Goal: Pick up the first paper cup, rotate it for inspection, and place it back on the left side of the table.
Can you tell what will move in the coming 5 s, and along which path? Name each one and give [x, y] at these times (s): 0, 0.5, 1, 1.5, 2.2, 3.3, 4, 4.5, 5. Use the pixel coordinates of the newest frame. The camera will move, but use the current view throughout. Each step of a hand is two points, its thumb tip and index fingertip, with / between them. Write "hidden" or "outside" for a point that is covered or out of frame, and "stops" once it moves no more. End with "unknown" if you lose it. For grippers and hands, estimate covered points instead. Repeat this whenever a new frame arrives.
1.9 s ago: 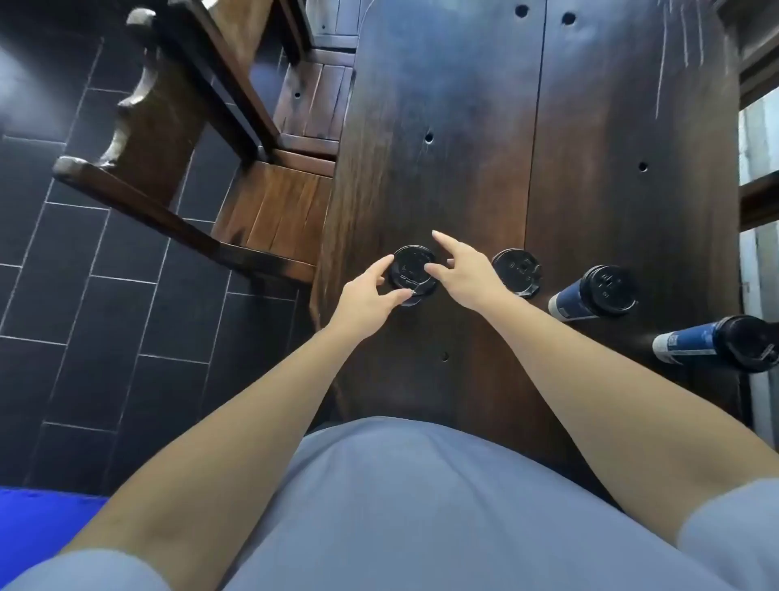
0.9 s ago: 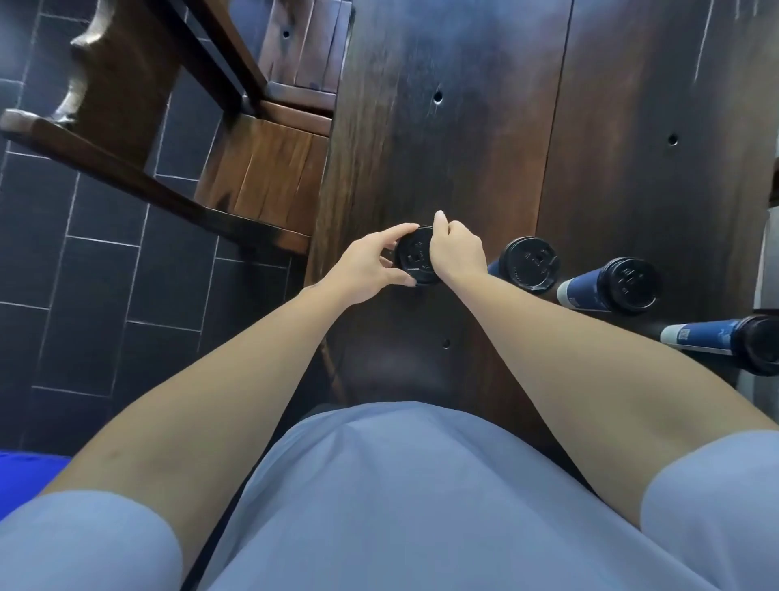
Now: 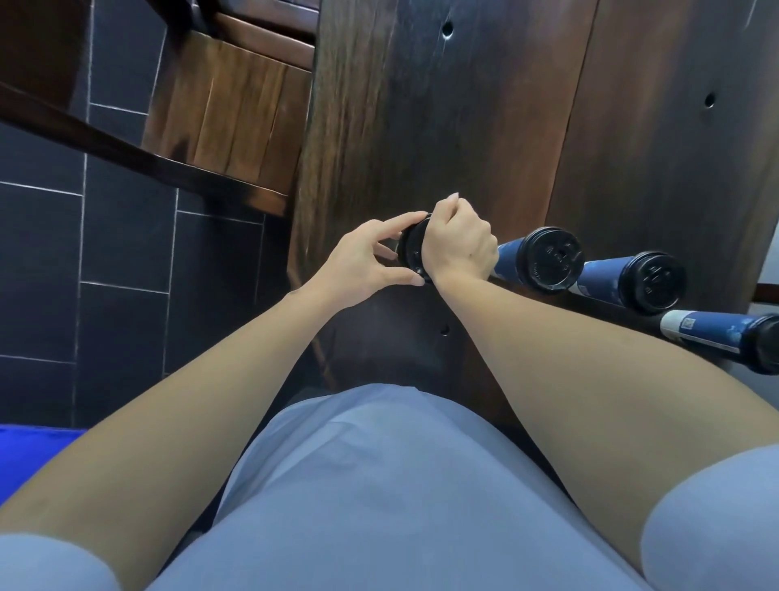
blue paper cup with black lid: [416, 249] [424, 246] [433, 246] [434, 247] [434, 307] [497, 373] [514, 400] [512, 397] [515, 403]
left hand: [417, 279]/[419, 215] [415, 278]/[422, 210] [412, 272]/[424, 210] [409, 270]/[421, 211] [412, 328]/[459, 276] [411, 396]/[409, 293] [418, 433]/[438, 340] [420, 419]/[414, 300] [417, 443]/[441, 320]
right hand: [456, 197]/[442, 222] [454, 191]/[437, 219] [442, 269]/[448, 217] [432, 288]/[444, 211] [429, 325]/[438, 215] [549, 403]/[556, 328] [562, 422]/[564, 343] [576, 422]/[595, 342] [583, 413]/[594, 343]

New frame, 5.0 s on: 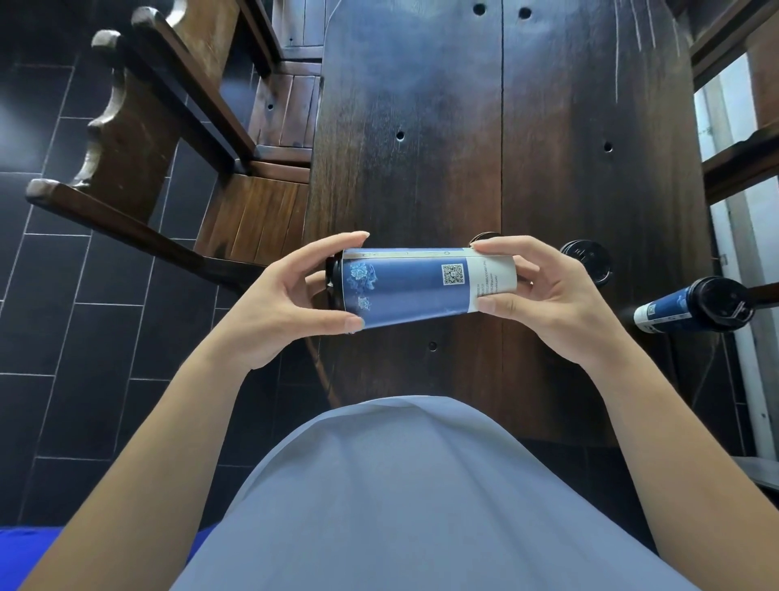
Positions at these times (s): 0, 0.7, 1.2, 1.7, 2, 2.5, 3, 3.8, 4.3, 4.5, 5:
left hand: [355, 318]/[364, 240] [355, 294]/[362, 235] [359, 338]/[360, 224] [352, 311]/[352, 254] [354, 324]/[355, 263] [368, 344]/[363, 273] [368, 317]/[353, 259] [365, 315]/[355, 253] [356, 306]/[343, 226] [362, 323]/[353, 236] [364, 305]/[356, 247]
right hand: [481, 300]/[476, 250] [471, 325]/[468, 257] [469, 325]/[465, 260] [459, 324]/[457, 253] [463, 330]/[458, 262] [475, 336]/[468, 264] [471, 331]/[478, 246] [472, 325]/[474, 247] [470, 309]/[472, 243] [471, 301]/[470, 244] [466, 323]/[471, 245]

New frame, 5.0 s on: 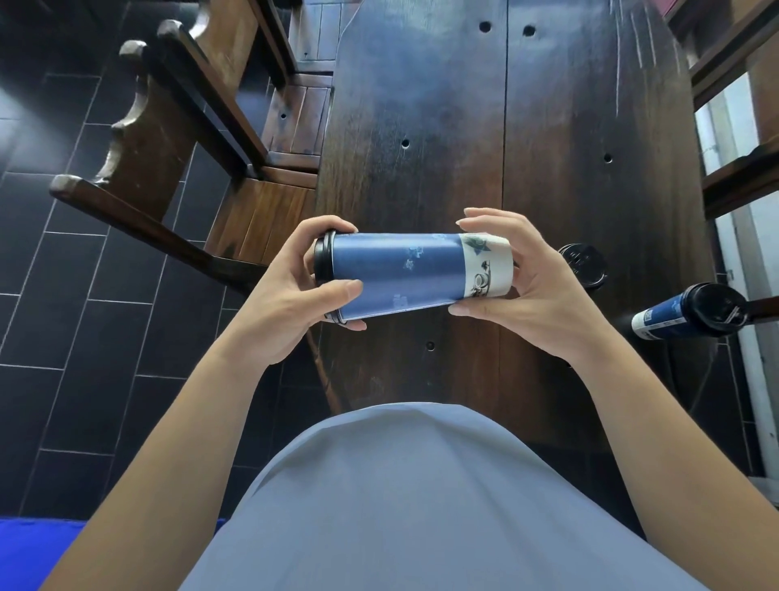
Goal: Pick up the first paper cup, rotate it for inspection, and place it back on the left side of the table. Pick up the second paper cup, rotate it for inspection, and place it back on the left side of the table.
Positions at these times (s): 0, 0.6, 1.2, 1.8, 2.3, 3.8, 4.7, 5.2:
blue paper cup with black lid: [411, 272] [416, 272] [413, 276] [411, 278] [410, 244] [390, 250] [386, 243] [382, 235]
left hand: [358, 287]/[353, 234] [365, 304]/[363, 235] [362, 290]/[360, 233] [365, 294]/[358, 233] [363, 225]/[347, 184] [395, 224]/[381, 188] [383, 270]/[374, 228] [381, 263]/[376, 222]
right hand: [456, 310]/[461, 235] [459, 292]/[457, 242] [461, 309]/[461, 245] [464, 293]/[458, 249] [457, 302]/[452, 255] [398, 218]/[408, 191] [400, 262]/[398, 227] [395, 255]/[395, 216]

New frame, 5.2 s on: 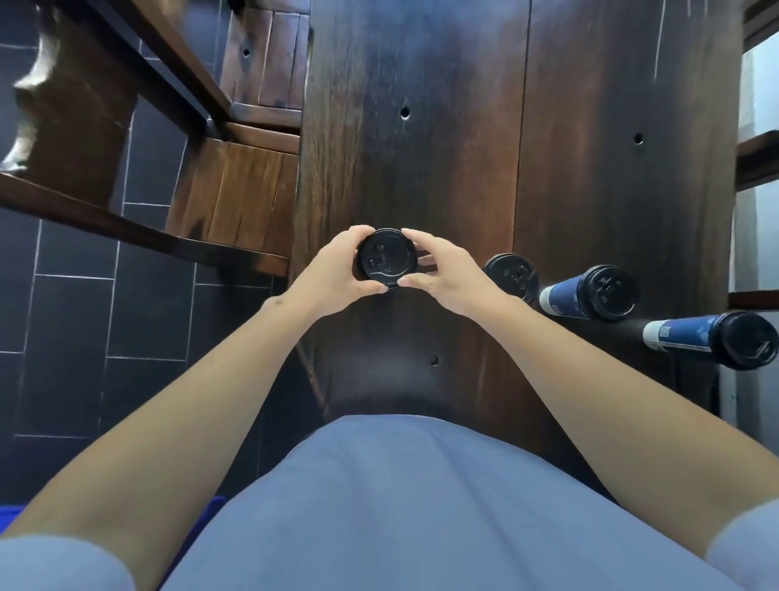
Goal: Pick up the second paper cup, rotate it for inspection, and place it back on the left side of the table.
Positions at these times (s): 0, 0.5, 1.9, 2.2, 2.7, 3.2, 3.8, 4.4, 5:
blue paper cup with black lid: [511, 278] [511, 278] [473, 272] [468, 271] [467, 270] [487, 272] [500, 270] [582, 335] [590, 358]
left hand: [386, 290]/[379, 238] [387, 266]/[378, 230] [470, 302]/[461, 247] [469, 301]/[457, 247] [470, 299]/[455, 247] [476, 298]/[462, 249] [488, 293]/[504, 243] [495, 346]/[483, 239] [480, 369]/[465, 262]
right hand: [402, 280]/[402, 230] [515, 311]/[532, 255] [496, 229]/[478, 248] [497, 229]/[480, 249] [495, 229]/[478, 250] [478, 299]/[494, 257] [498, 298]/[501, 259] [607, 360]/[608, 290] [645, 375]/[669, 272]

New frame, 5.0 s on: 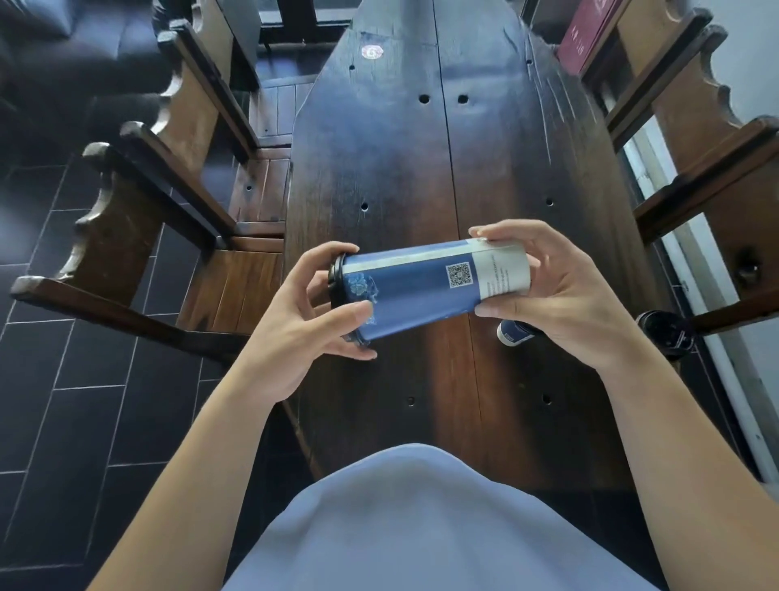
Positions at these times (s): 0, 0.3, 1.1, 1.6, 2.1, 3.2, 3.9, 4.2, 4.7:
blue paper cup with black lid: [428, 288] [434, 287] [476, 314] [420, 321] [435, 331] [474, 318] [474, 290] [473, 283] [474, 302]
left hand: [367, 311]/[356, 252] [382, 329]/[363, 248] [423, 348]/[407, 280] [357, 361]/[337, 271] [365, 377]/[354, 289] [398, 368]/[382, 282] [400, 330]/[379, 245] [402, 331]/[378, 235] [408, 338]/[382, 246]
right hand: [487, 307]/[485, 240] [490, 307]/[489, 247] [531, 339]/[527, 258] [468, 357]/[476, 273] [488, 365]/[490, 286] [546, 345]/[539, 262] [540, 325]/[543, 233] [540, 318]/[538, 233] [546, 333]/[532, 256]

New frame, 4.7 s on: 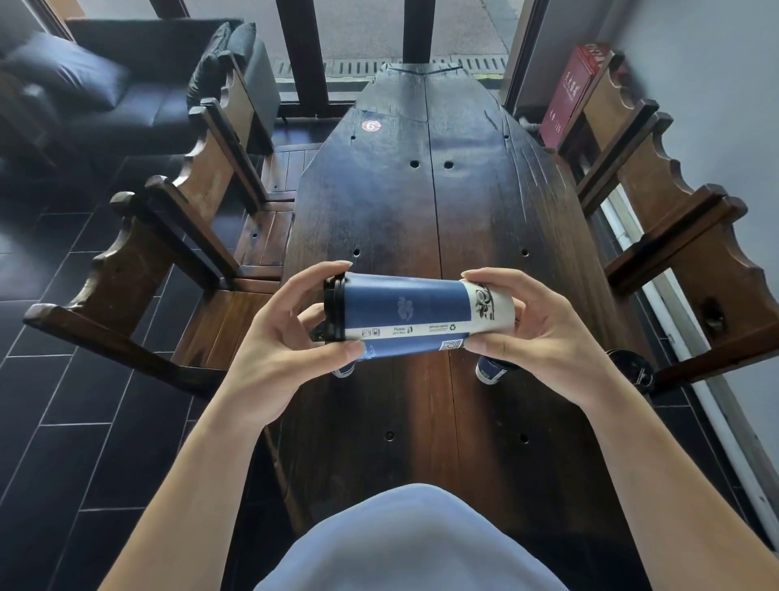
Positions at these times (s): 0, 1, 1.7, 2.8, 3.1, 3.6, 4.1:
blue paper cup with black lid: [417, 314] [406, 340] [420, 340] [411, 324] [410, 332] [406, 336] [404, 336]
left hand: [358, 339]/[345, 268] [391, 288]/[385, 264] [417, 311]/[406, 279] [410, 340]/[395, 307] [406, 350]/[397, 316] [401, 357]/[386, 320] [460, 356]/[460, 333]
right hand: [476, 341]/[467, 279] [401, 414]/[409, 336] [446, 296]/[437, 271] [418, 334]/[422, 310] [414, 349]/[419, 320] [406, 353]/[417, 322] [492, 362]/[504, 334]

